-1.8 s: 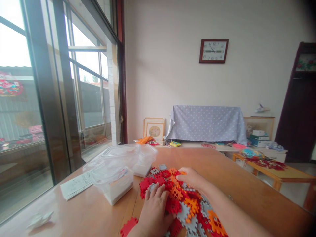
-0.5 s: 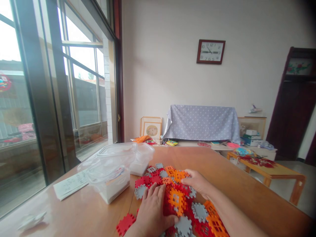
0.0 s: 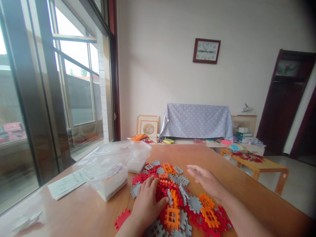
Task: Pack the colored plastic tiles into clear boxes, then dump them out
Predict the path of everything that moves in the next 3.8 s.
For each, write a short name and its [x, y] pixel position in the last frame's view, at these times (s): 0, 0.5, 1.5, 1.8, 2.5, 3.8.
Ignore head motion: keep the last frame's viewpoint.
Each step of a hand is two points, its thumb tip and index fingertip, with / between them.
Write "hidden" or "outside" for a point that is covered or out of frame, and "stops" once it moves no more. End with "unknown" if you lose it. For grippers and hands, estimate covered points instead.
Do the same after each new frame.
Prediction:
pile of red, orange and grey plastic tiles: [172, 199] [173, 206] [159, 194] [162, 198] [164, 200] [171, 207]
left hand: [165, 198]/[158, 179] [175, 214]/[163, 181] [153, 182]/[154, 178] [147, 177]/[149, 175] [155, 183]/[153, 180] [147, 180]/[145, 180]
right hand: [191, 170]/[186, 167] outside/[203, 199] [166, 178]/[167, 168] [173, 177]/[174, 166] [172, 201]/[171, 201] [200, 183]/[194, 178]

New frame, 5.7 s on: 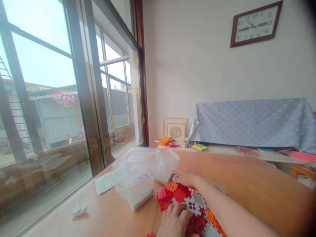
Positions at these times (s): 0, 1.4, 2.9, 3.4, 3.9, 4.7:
pile of red, orange and grey plastic tiles: [188, 207] [203, 220] outside outside outside [202, 236]
left hand: outside/[195, 216] outside/[202, 221] [191, 227]/[186, 206] [181, 209]/[183, 205] unknown

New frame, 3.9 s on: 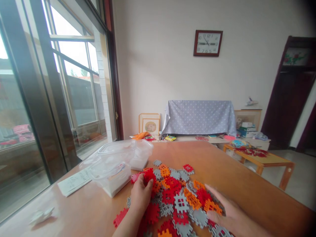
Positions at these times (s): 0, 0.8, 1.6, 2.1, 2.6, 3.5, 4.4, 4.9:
pile of red, orange and grey plastic tiles: [173, 201] [167, 194] [173, 203] [169, 198] [168, 194] [168, 195] [165, 194] [168, 191]
right hand: [210, 212]/[206, 186] [181, 199]/[174, 186] [207, 190]/[203, 181] [215, 227]/[206, 203] [194, 199]/[188, 189] [191, 233]/[179, 210] [189, 177]/[185, 170] [206, 232]/[198, 202]

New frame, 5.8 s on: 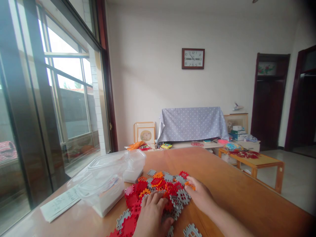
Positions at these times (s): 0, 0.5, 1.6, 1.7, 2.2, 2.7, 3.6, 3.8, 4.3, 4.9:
pile of red, orange and grey plastic tiles: [159, 199] [159, 197] [155, 202] [154, 204] [154, 210] [154, 213] [152, 213] [152, 213] [152, 213] [157, 212]
left hand: [172, 224]/[171, 204] [170, 220]/[167, 201] [178, 230]/[174, 204] [178, 229]/[173, 203] [164, 207]/[160, 210] [167, 214]/[161, 190] [162, 208]/[163, 201] [160, 203]/[160, 191] [153, 200]/[155, 191] [152, 191]/[152, 190]
right hand: [187, 187]/[186, 179] [184, 172]/[182, 171] [175, 173]/[181, 182] [173, 172]/[178, 181] [175, 170]/[171, 172] outside/[188, 199] [184, 209]/[182, 203] [177, 201]/[176, 195] [179, 191]/[177, 185] outside/[180, 232]

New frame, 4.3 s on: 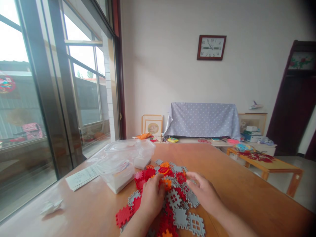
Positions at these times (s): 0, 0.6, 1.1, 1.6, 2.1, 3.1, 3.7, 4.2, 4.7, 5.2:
pile of red, orange and grey plastic tiles: [164, 196] [166, 195] [162, 192] [163, 188] [163, 188] [172, 195] [170, 196] [170, 192] [169, 192] [166, 197]
left hand: [162, 185]/[164, 177] [162, 177]/[161, 176] [158, 174]/[156, 175] unknown
right hand: [188, 180]/[186, 175] [188, 227]/[186, 215] [179, 188]/[182, 199] [178, 188]/[175, 179] [186, 179]/[179, 182] outside/[162, 209] outside/[158, 235] [168, 217]/[159, 215] [167, 210]/[163, 210] [180, 180]/[178, 169]

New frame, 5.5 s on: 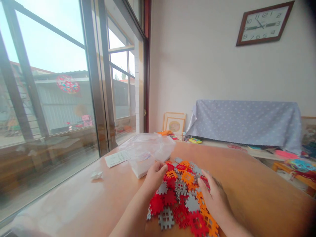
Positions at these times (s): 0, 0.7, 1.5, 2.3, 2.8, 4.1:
pile of red, orange and grey plastic tiles: [181, 195] [189, 190] [186, 193] [187, 181] [186, 180] [187, 187]
left hand: [168, 166]/[167, 170] [162, 162]/[163, 166] [165, 165]/[164, 169] [171, 191]/[177, 183] [176, 182]/[178, 173] [190, 197]/[185, 176]
right hand: [201, 182]/[200, 172] [138, 217]/[136, 198] [178, 186]/[172, 177] [184, 203]/[179, 189] [195, 186]/[190, 178] [217, 212]/[211, 184]

